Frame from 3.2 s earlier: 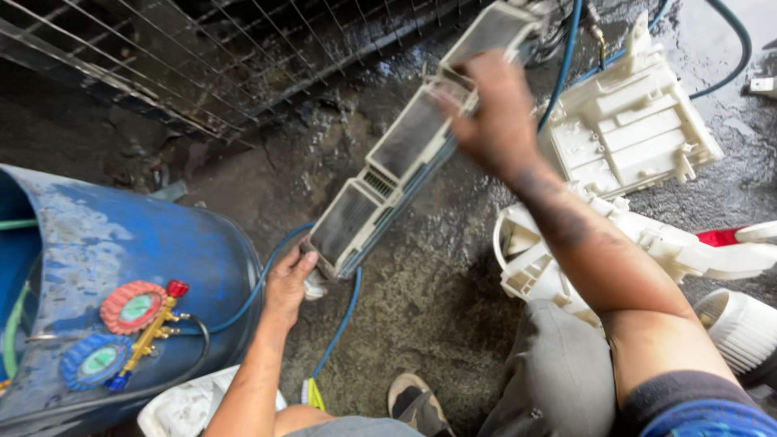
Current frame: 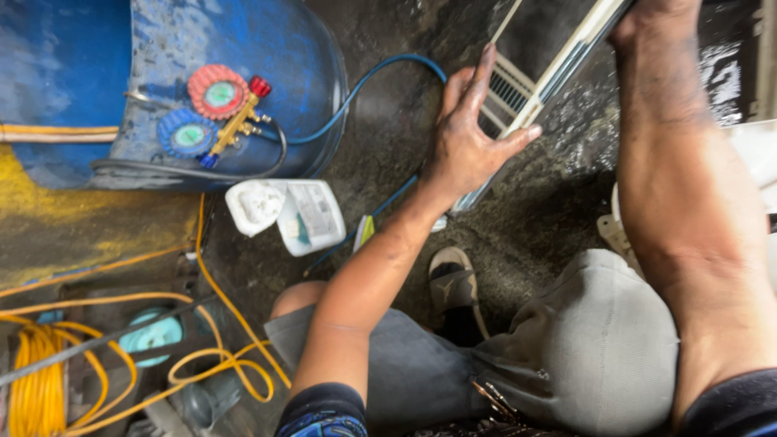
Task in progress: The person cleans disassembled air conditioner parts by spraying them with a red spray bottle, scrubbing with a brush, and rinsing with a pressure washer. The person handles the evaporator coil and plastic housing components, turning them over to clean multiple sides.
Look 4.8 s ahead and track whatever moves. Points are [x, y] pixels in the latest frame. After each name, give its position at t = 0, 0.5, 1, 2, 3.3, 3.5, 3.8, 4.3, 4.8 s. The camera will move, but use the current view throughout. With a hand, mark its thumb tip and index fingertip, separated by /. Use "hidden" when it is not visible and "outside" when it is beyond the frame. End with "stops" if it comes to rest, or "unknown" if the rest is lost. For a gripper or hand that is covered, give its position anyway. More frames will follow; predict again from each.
long evaporator coil with white plastic frame: [549, 42] outside outside [570, 5] [565, 28] stops
left hand: [531, 134]/[481, 48] [530, 133]/[479, 60] outside outside outside outside outside outside outside

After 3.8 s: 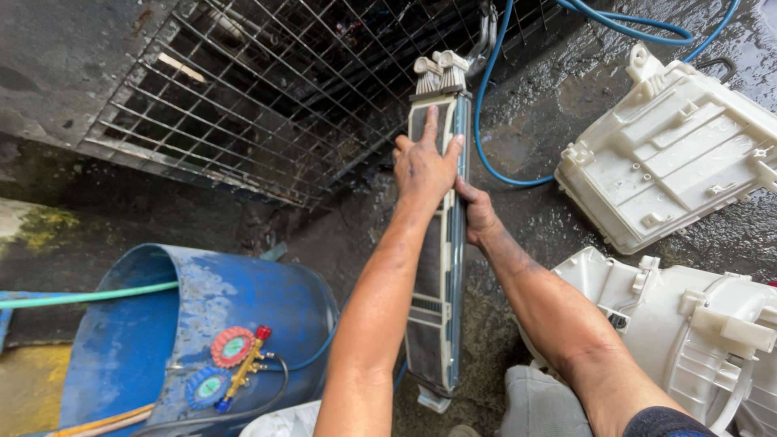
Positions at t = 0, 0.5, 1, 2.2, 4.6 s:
long evaporator coil with white plastic frame: [442, 243] [443, 241] [443, 242] [444, 239] [462, 229]
left hand: [461, 139]/[432, 105] [469, 128]/[420, 100] [465, 126]/[405, 120] [463, 126]/[398, 119] [402, 323]/[398, 307]

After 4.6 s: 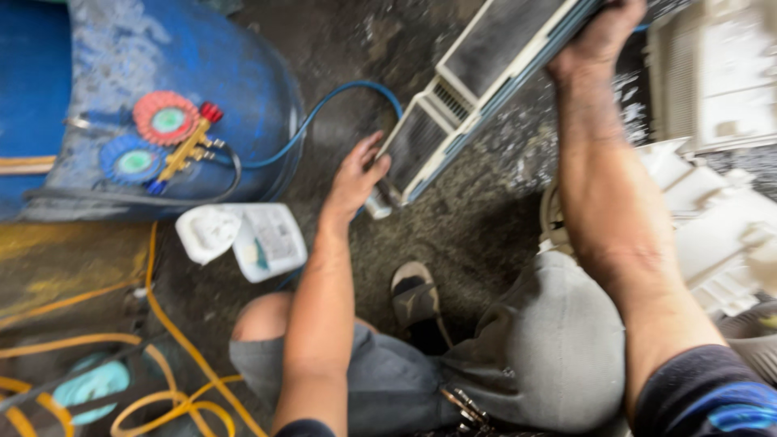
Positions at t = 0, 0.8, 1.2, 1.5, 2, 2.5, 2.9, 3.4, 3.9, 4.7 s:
long evaporator coil with white plastic frame: [510, 51] [512, 23] outside outside [516, 4] [538, 26] [538, 42] [544, 60] [535, 80] [536, 98]
left hand: [388, 161]/[385, 139] [381, 191]/[394, 188] [333, 151]/[340, 132] [340, 117]/[345, 103] [352, 121]/[353, 102] [363, 133]/[362, 106] [363, 145]/[361, 115] [366, 165]/[356, 124] [367, 147]/[361, 113] [376, 143]/[370, 103]

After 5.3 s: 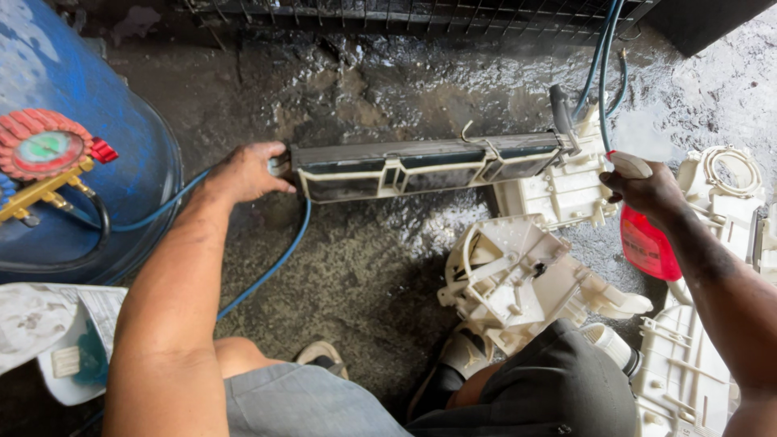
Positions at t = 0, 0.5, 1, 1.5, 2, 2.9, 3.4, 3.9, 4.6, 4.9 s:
long evaporator coil with white plastic frame: [431, 168] [431, 166] [429, 164] [431, 166] [423, 158] [423, 157] [428, 148] [400, 152] [371, 115] [371, 115]
red spray bottle with white trigger: [647, 233] [644, 235] [635, 235] [620, 226] [550, 211] [292, 190] [438, 184] [533, 164] [515, 78] [438, 8]
left hand: [292, 192]/[286, 160] [291, 191]/[286, 159] [290, 191]/[285, 159] [289, 192]/[284, 159] [280, 189]/[272, 148] [273, 184]/[250, 133] [274, 183]/[252, 134] [277, 170]/[260, 139] [277, 152]/[247, 137] [271, 166]/[247, 169]
right hand: [603, 176]/[613, 172] [602, 183]/[611, 177] [600, 189]/[608, 182] [566, 179]/[573, 173] [497, 187]/[501, 172] [300, 199]/[313, 180] [350, 189]/[356, 173] [477, 160]/[476, 138] [452, 115]/[457, 111] [381, 74]/[383, 62]

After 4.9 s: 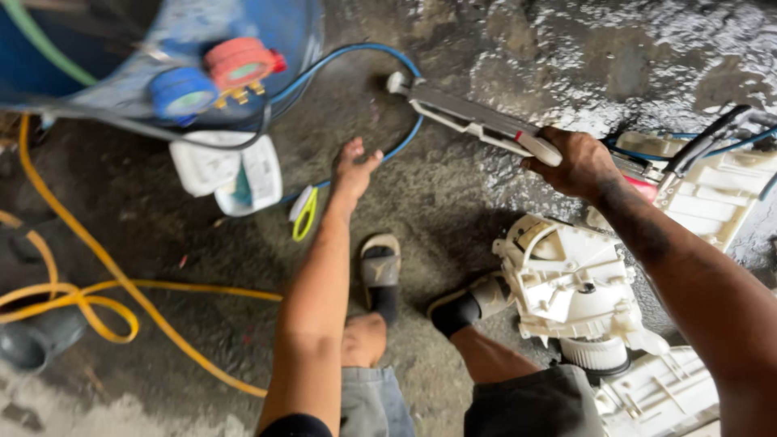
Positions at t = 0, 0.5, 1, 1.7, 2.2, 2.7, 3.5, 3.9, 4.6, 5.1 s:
red spray bottle with white trigger: [619, 180] [588, 213] outside outside outside outside outside outside hidden hidden
yellow pressure washer hose with nozzle: [128, 285] [128, 285] [128, 285] [128, 285] [128, 285] [128, 285] [249, 323] [80, 432] outside hidden
left hand: [380, 155]/[361, 140] [261, 366]/[257, 378] [268, 359]/[280, 337] [209, 427]/[222, 413] outside [264, 436]/[259, 429] [254, 421]/[245, 418] outside outside unknown
right hand: [525, 162]/[542, 135] [554, 130]/[583, 106] [295, 357]/[291, 333] [267, 379]/[269, 357] [314, 349]/[334, 334] [210, 338]/[220, 328] [117, 276]/[113, 270] outside outside unknown

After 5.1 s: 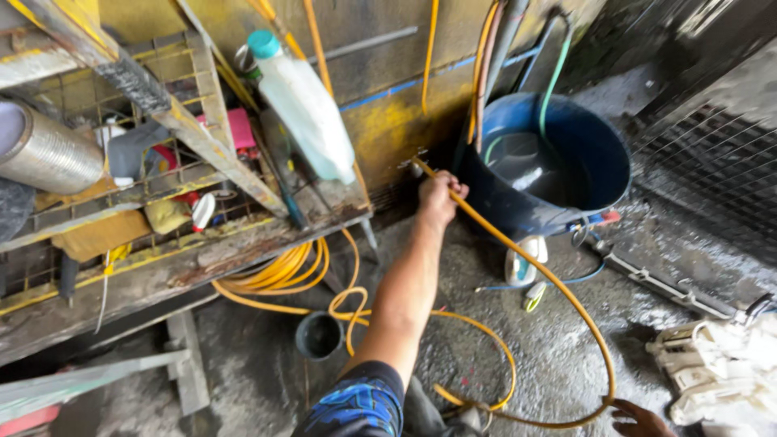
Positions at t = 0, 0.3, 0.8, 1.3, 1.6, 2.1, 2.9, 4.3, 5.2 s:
yellow pressure washer hose with nozzle: [559, 285] [602, 351] [517, 380] [450, 403] outside [425, 433] outside outside outside
left hand: [442, 180]/[451, 181] [629, 331]/[632, 336] [418, 91]/[414, 94] [405, 28]/[404, 34] [410, 29]/[411, 37] [416, 25]/[420, 35] [548, 184]/[548, 205] outside [634, 432]/outside
right hand: [605, 388]/[596, 386] [633, 310]/[626, 309] [601, 307]/[597, 308] [551, 349]/[549, 353] [542, 359]/[541, 364] [532, 376]/[533, 381] outside outside outside

